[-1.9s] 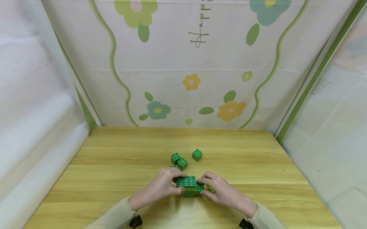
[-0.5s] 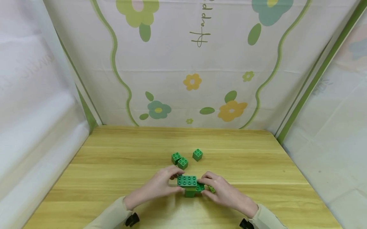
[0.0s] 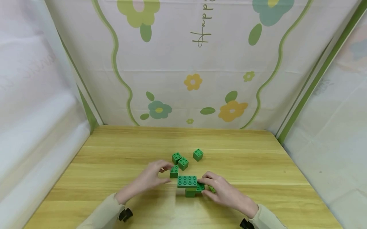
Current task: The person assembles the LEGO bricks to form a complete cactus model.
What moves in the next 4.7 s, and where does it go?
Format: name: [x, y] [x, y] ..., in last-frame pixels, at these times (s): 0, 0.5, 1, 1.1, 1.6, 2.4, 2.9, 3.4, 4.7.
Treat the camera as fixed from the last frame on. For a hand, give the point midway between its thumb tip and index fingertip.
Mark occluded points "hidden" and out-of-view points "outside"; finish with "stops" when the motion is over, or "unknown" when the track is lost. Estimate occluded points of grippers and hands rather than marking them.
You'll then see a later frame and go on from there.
left hand: [171, 175] [171, 170] [174, 172] [174, 172] [174, 171] [169, 167] [170, 168] [173, 172] [177, 177]

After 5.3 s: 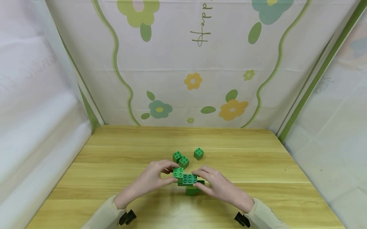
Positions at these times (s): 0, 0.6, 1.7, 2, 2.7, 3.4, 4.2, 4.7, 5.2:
left hand: [178, 176] [180, 176] [178, 177] [179, 177] [179, 177] [180, 177] [186, 184] [189, 186] [190, 185]
right hand: [192, 181] [192, 182] [193, 181] [193, 181] [193, 182] [193, 182] [193, 182] [194, 181] [204, 175]

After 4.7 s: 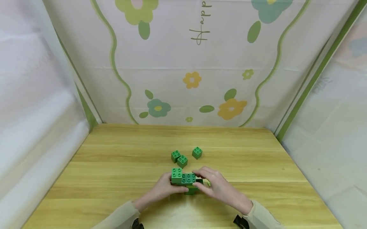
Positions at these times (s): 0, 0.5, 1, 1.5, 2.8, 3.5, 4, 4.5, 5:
green 2x2 brick: [197, 152] [197, 152] [197, 152] [197, 152] [198, 153] [200, 158] [203, 162] [204, 167] [205, 171]
right hand: [192, 181] [203, 175] [205, 174] [203, 161] [198, 154] [202, 159] [204, 163] [205, 168] [206, 172]

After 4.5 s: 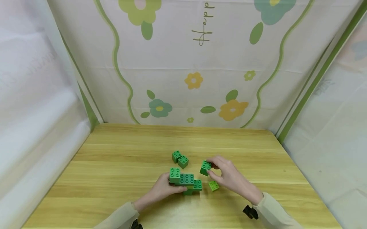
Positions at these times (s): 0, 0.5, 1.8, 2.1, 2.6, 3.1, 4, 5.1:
green 2x2 brick: [205, 167] [206, 171] [205, 178] [204, 179] [207, 177] [221, 177] [226, 176] [228, 174]
right hand: [207, 168] [207, 172] [206, 180] [205, 180] [209, 179] [223, 178] [230, 178] [217, 187]

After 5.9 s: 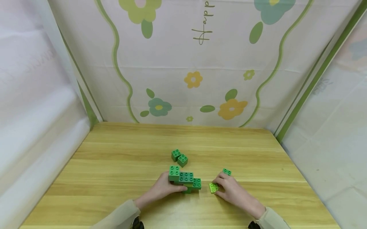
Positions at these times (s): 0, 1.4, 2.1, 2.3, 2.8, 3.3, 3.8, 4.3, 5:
lime green 2x2 plate: [214, 188] [205, 179] [202, 181] stops
right hand: [214, 190] [206, 182] [201, 185] [201, 185] [200, 185] [200, 185] [200, 185] [205, 180] [218, 173]

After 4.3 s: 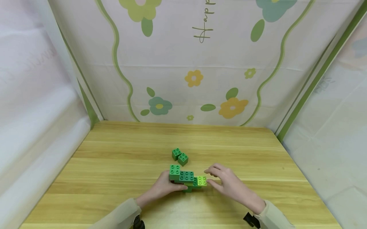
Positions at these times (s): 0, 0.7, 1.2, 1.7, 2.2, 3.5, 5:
green 2x2 brick: [227, 173] [227, 173] [226, 174] [226, 174] [226, 174] [223, 173] [217, 172]
right hand: [206, 179] [219, 172] [223, 172] [225, 172] [225, 174] [223, 173] [216, 172]

